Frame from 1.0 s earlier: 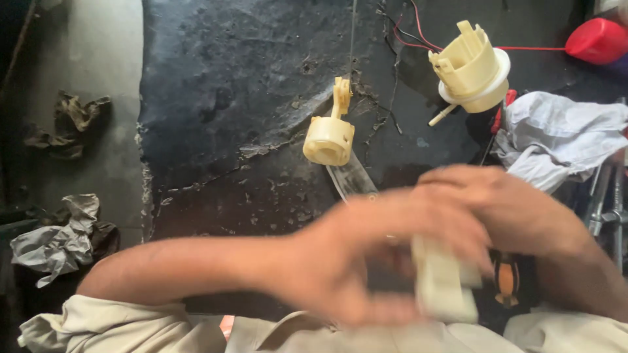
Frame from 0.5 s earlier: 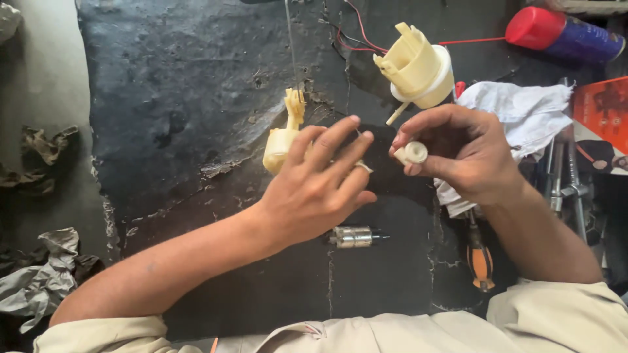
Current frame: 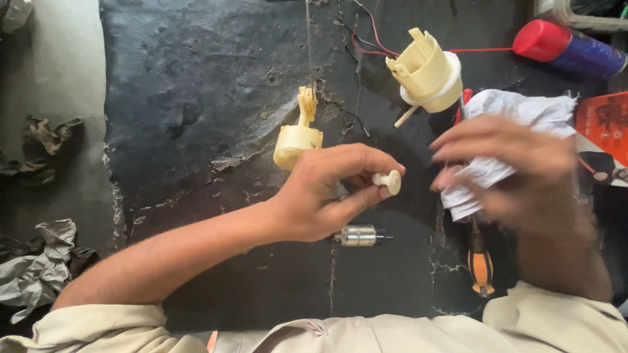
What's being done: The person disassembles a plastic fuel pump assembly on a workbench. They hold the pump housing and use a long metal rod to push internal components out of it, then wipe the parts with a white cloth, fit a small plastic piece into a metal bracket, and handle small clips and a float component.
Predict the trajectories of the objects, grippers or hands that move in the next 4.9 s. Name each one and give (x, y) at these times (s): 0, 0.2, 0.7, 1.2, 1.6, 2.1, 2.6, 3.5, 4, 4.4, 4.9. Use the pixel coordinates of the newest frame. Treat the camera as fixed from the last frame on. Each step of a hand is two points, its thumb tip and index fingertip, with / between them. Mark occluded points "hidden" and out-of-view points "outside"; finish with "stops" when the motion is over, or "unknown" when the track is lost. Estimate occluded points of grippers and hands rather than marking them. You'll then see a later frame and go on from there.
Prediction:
small white plastic connector: (390, 181) (383, 181) (386, 182) (375, 195) (383, 198) (393, 202) (380, 217) (372, 189) (367, 173) (360, 166) (386, 139)
white wiping cloth: (520, 118) (519, 124) (419, 156) (386, 152) (391, 173) (406, 202) (386, 201) (384, 201) (444, 228) (521, 127) (520, 123)
cream plastic bracket with holes: (364, 164) (360, 162) (348, 157) stops
left hand: (382, 195)/(395, 173) (381, 188)/(400, 171) (380, 184)/(394, 192) (375, 205)/(365, 197) (359, 182)/(369, 163) (382, 211)/(396, 191) (381, 215)/(379, 205) (370, 204)/(369, 192) (348, 184)/(374, 155) (343, 168)/(371, 147) (349, 188)/(366, 136)
right hand: (435, 177)/(443, 147) (531, 124)/(556, 98) (436, 194)/(438, 180) (398, 193)/(392, 181) (394, 187)/(390, 182) (424, 196)/(434, 179) (408, 209)/(399, 202) (391, 189)/(394, 183) (458, 216)/(457, 206) (435, 187)/(451, 146) (397, 146)/(399, 136)

